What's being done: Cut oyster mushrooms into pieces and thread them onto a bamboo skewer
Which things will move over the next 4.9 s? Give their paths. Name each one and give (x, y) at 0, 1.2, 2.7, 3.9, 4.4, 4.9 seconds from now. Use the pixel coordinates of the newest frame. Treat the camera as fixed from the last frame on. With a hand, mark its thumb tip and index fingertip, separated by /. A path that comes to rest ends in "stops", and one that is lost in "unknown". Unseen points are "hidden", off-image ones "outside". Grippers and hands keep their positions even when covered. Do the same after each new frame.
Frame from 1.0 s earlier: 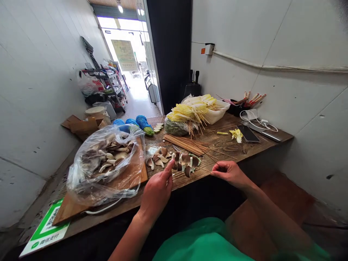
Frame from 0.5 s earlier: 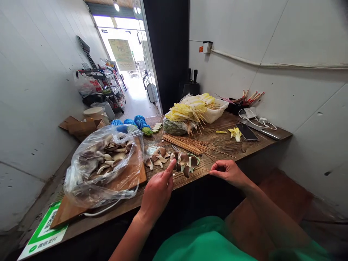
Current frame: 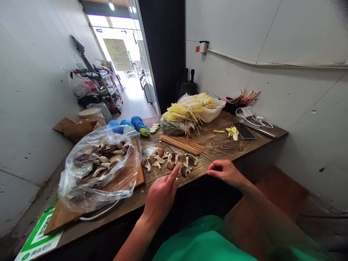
bamboo skewer full of mushrooms: (182, 162) (186, 165) (209, 137) (207, 139) stops
broad oyster mushroom piece with white stem: hidden hidden (164, 178) (155, 180) stops
left hand: (173, 182)/(179, 165) (178, 181)/(176, 160) (161, 182)/(160, 179) (154, 181)/(153, 180) (154, 180)/(153, 178) (156, 181)/(156, 180)
right hand: (207, 172)/(210, 175) (207, 173)/(209, 176) (223, 145)/(224, 146) (194, 217)/(181, 200) stops

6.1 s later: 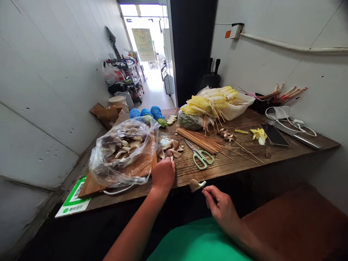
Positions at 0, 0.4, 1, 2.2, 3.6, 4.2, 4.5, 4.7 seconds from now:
thin bamboo skewer: (200, 185) (184, 187) (194, 195) (196, 197) (196, 196) (198, 198) stops
broad oyster mushroom piece with white stem: (196, 185) (185, 194) (190, 201) (194, 206) (193, 203) (196, 206) (197, 209) (197, 210)
small tan oyster mushroom piece: (169, 157) (170, 172) (171, 171) (176, 169) (176, 166) (175, 169) (175, 171) (176, 173)
left hand: (173, 162)/(170, 165) (169, 175)/(165, 174) (169, 175)/(169, 170) (171, 175)/(171, 171) (172, 173)/(173, 173) (171, 175)/(170, 177) (174, 177)/(173, 178) (176, 178)/(173, 180)
right hand: (205, 193)/(203, 198) (193, 198)/(193, 205) (201, 207)/(195, 209) (204, 211)/(197, 212) (204, 210)/(196, 207) (208, 213)/(199, 209) (208, 216)/(199, 211) (209, 216)/(199, 210)

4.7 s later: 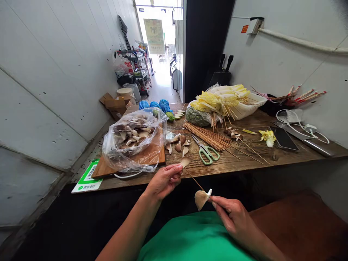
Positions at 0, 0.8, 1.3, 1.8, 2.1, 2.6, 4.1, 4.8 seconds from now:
thin bamboo skewer: (203, 189) (203, 181) (208, 178) (206, 181) (203, 182) (203, 182) (205, 182) (208, 181)
broad oyster mushroom piece with white stem: (202, 199) (199, 186) (206, 181) (203, 185) (200, 186) (200, 186) (203, 186) (205, 185)
small tan oyster mushroom piece: (184, 163) (201, 175) (209, 171) (205, 174) (202, 176) (202, 176) (205, 175) (207, 174)
small pale oyster mushroom piece: hidden (186, 151) (185, 148) (184, 146) (184, 151) (184, 150) (183, 154) (194, 156)
left hand: (183, 168)/(181, 169) (194, 170)/(196, 169) (189, 155)/(188, 156) (184, 152)/(185, 151) (184, 152)/(183, 155) (183, 153)/(183, 154) (183, 151)/(182, 148) (171, 152)/(170, 148)
right hand: (213, 205)/(203, 200) (209, 189)/(201, 186) (215, 184)/(208, 183) (212, 188)/(205, 187) (209, 189)/(202, 188) (209, 190)/(202, 190) (211, 189)/(204, 189) (214, 188)/(207, 187)

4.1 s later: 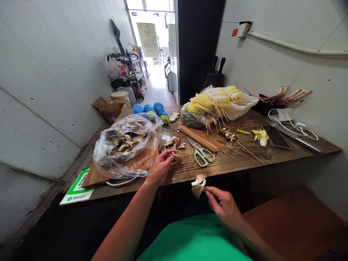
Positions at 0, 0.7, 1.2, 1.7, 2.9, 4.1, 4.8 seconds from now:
small pale oyster mushroom piece: (177, 158) (189, 160) stops
slender oyster mushroom piece: hidden (165, 152) (164, 154) (174, 160) (175, 158) stops
left hand: (177, 155)/(176, 152) (166, 156)/(165, 152) (168, 156)/(167, 157) (176, 163)/(174, 164) (179, 161)/(177, 161) (175, 161)/(173, 153) (175, 162)/(174, 156)

